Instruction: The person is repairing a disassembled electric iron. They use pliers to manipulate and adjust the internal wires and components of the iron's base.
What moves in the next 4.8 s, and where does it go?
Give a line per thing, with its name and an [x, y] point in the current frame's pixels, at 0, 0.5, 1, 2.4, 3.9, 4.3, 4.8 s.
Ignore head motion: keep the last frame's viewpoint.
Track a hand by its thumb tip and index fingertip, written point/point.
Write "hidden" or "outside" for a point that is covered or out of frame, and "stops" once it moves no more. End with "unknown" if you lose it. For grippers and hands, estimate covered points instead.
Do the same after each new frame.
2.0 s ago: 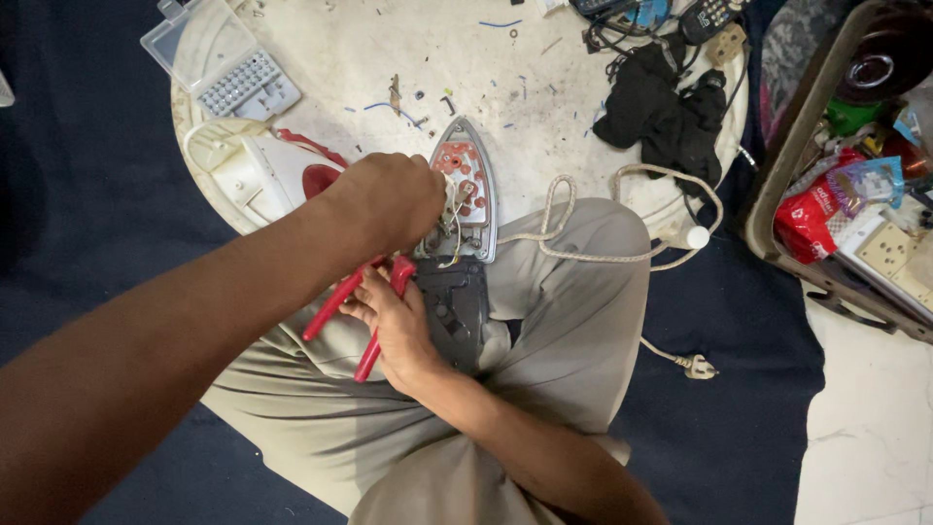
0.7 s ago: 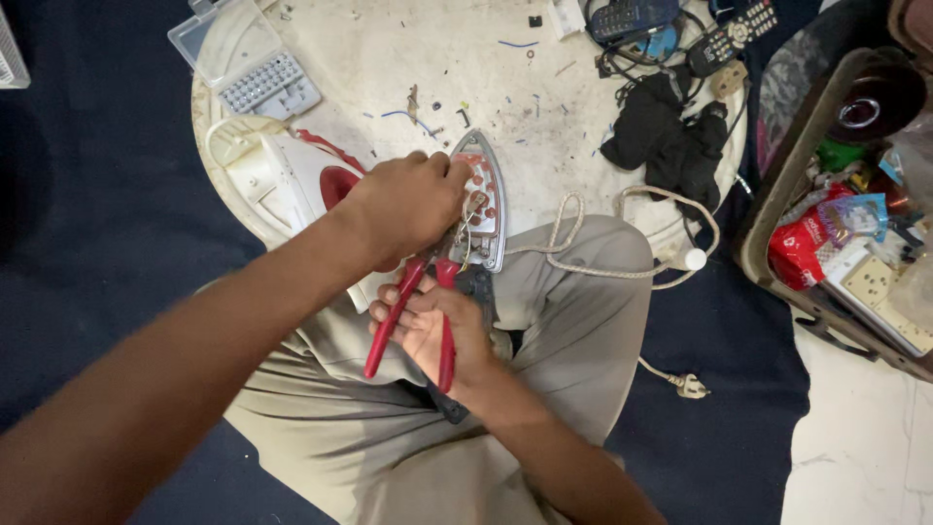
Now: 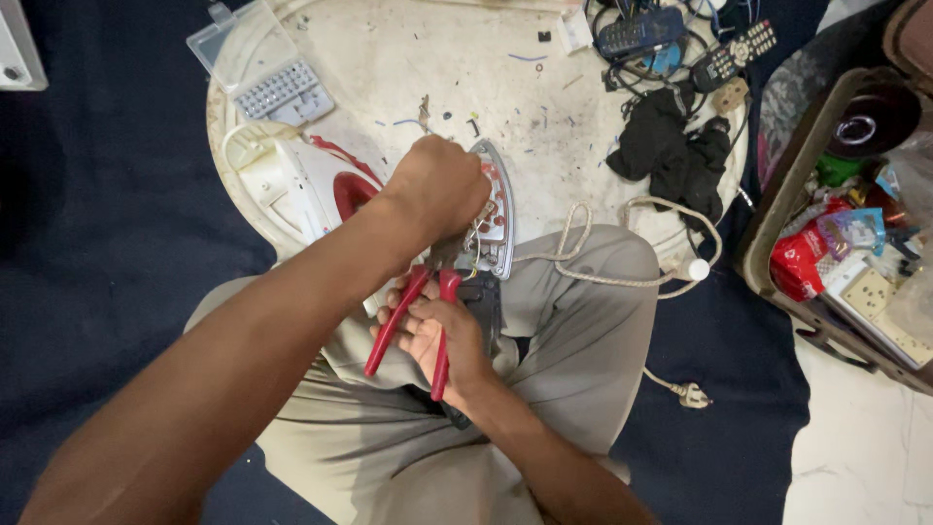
red-handled pliers: [432, 295] [424, 290] [418, 299] [455, 298] [439, 291] [409, 284] [407, 281]
left hand: [462, 197]/[452, 198] [483, 177]/[459, 193] [479, 182]/[472, 190] [508, 186]/[503, 181] [476, 200]/[447, 180] [480, 193]/[448, 181] [475, 185]/[440, 188]
right hand: [420, 304]/[405, 281] [407, 291]/[387, 276] [396, 290]/[390, 279] [433, 284]/[408, 271] [429, 300]/[409, 293] [403, 274]/[377, 255] [384, 270]/[375, 277]

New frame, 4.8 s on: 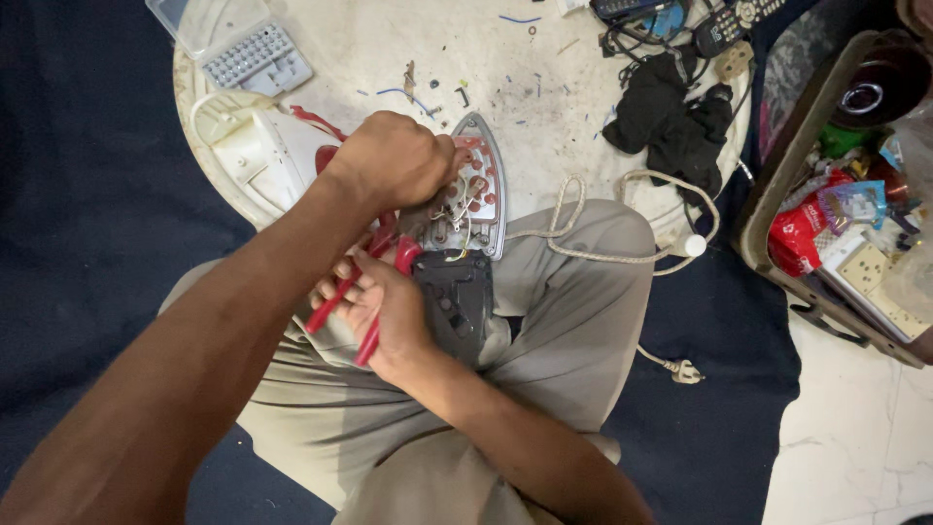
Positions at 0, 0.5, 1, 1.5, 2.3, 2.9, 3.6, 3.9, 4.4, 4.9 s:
red-handled pliers: [388, 262] [416, 271] [442, 274] [387, 335] [442, 274] [421, 260] [406, 257] [428, 258] [450, 262] [474, 253]
left hand: [460, 157]/[423, 160] [433, 155]/[428, 164] [441, 161]/[439, 166] [458, 174]/[458, 176] [441, 163]/[437, 163] [466, 168]/[448, 144] [451, 147]/[436, 140] [438, 147]/[426, 142] [424, 153]/[412, 158] [425, 165]/[412, 163]
right hand: [362, 251]/[352, 258] [392, 274]/[387, 276] [420, 278]/[391, 285] [394, 266]/[362, 249] [426, 267]/[402, 290] [415, 251]/[381, 256] [398, 249]/[370, 246] [419, 260]/[395, 268] [446, 270]/[419, 285] [477, 256]/[454, 279]

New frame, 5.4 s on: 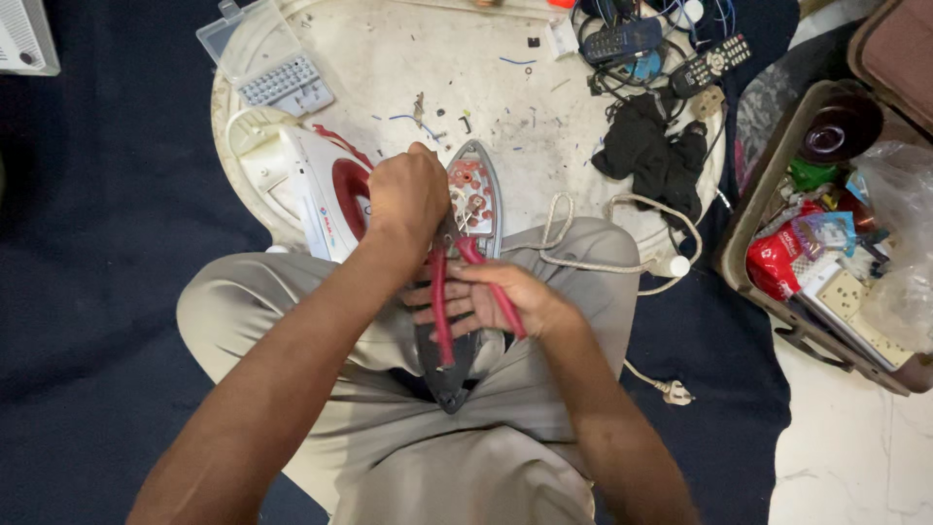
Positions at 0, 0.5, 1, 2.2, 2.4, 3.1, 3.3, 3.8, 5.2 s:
red-handled pliers: [456, 262] [418, 273] [406, 299] [442, 271] [435, 273] [445, 271] [450, 267] [447, 272] [532, 202]
left hand: [426, 172]/[415, 175] [433, 182]/[421, 182] [440, 180]/[428, 180] [385, 226]/[425, 191] [397, 225]/[431, 194] [433, 205]/[427, 193] [408, 217]/[425, 206] [399, 228]/[427, 194] [441, 230]/[434, 226]
right hand: [459, 265]/[422, 277] [403, 272]/[386, 264] [404, 256]/[383, 254] [436, 291]/[417, 270] [429, 295]/[404, 265] [436, 283]/[425, 274] [440, 279]/[424, 270] [439, 285]/[425, 277] [518, 220]/[549, 190]

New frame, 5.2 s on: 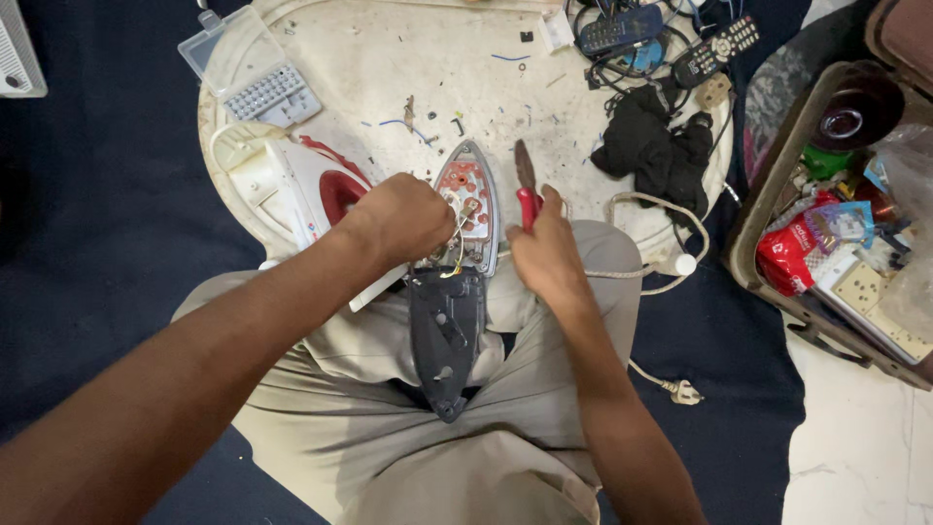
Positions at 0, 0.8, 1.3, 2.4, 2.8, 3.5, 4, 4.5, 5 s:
red-handled pliers: [529, 201] [507, 201] [505, 195] [518, 200] stops
left hand: [433, 235]/[426, 231] [433, 248]/[421, 248] [444, 239]/[442, 238] [442, 244]/[436, 235] [441, 248]/[431, 248] [440, 226]/[436, 221] [441, 233]/[438, 226] [445, 254]/[435, 248] [491, 208]/[470, 173]
right hand: [514, 221]/[547, 187] [506, 235]/[509, 189] [477, 251]/[470, 225] [456, 253]/[466, 233] [462, 245]/[468, 225] [463, 253]/[466, 229] stops

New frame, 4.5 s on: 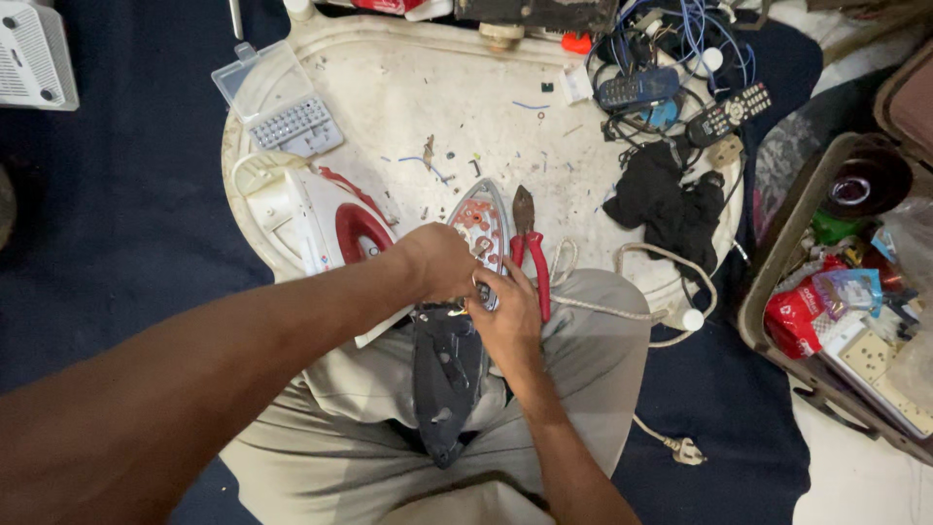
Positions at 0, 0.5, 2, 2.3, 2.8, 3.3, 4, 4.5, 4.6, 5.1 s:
left hand: [451, 292]/[442, 285] [500, 251]/[482, 216] [463, 202]/[476, 215] [487, 231]/[498, 236] [507, 202]/[506, 224] [447, 191]/[466, 212] [452, 275]/[444, 269] [459, 272]/[459, 262] [458, 276]/[459, 261] [447, 279]/[445, 264]

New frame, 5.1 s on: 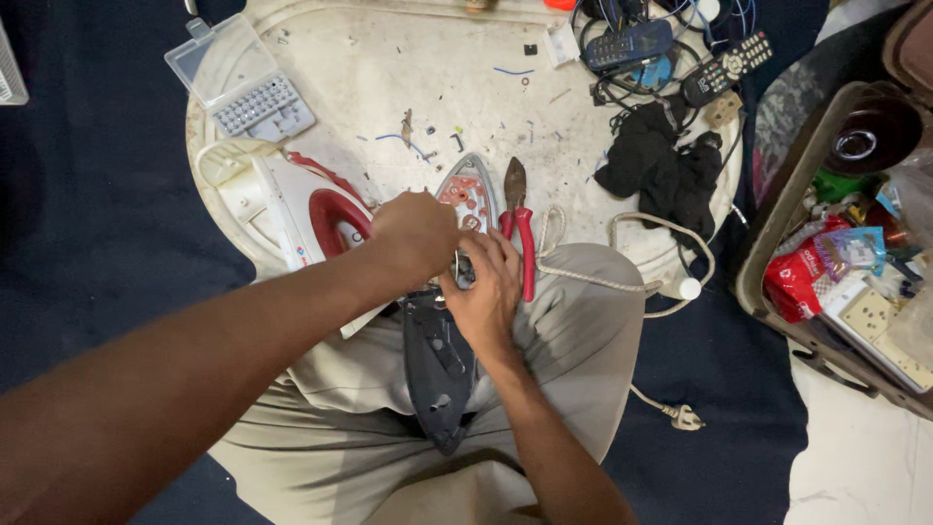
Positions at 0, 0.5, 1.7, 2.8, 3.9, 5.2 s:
red-handled pliers: [519, 225] [519, 225] [506, 220] [451, 331] [425, 299] [442, 297]
left hand: [434, 260]/[430, 243] [380, 267]/[403, 255] [465, 211]/[451, 188] [463, 135]/[446, 135] [476, 159]/[447, 138] [467, 218]/[467, 189]
right hand: [442, 267]/[458, 236] [443, 265]/[449, 246] [499, 222]/[535, 220] [466, 336]/[433, 316] [438, 289]/[414, 298] [440, 294]/[416, 297]

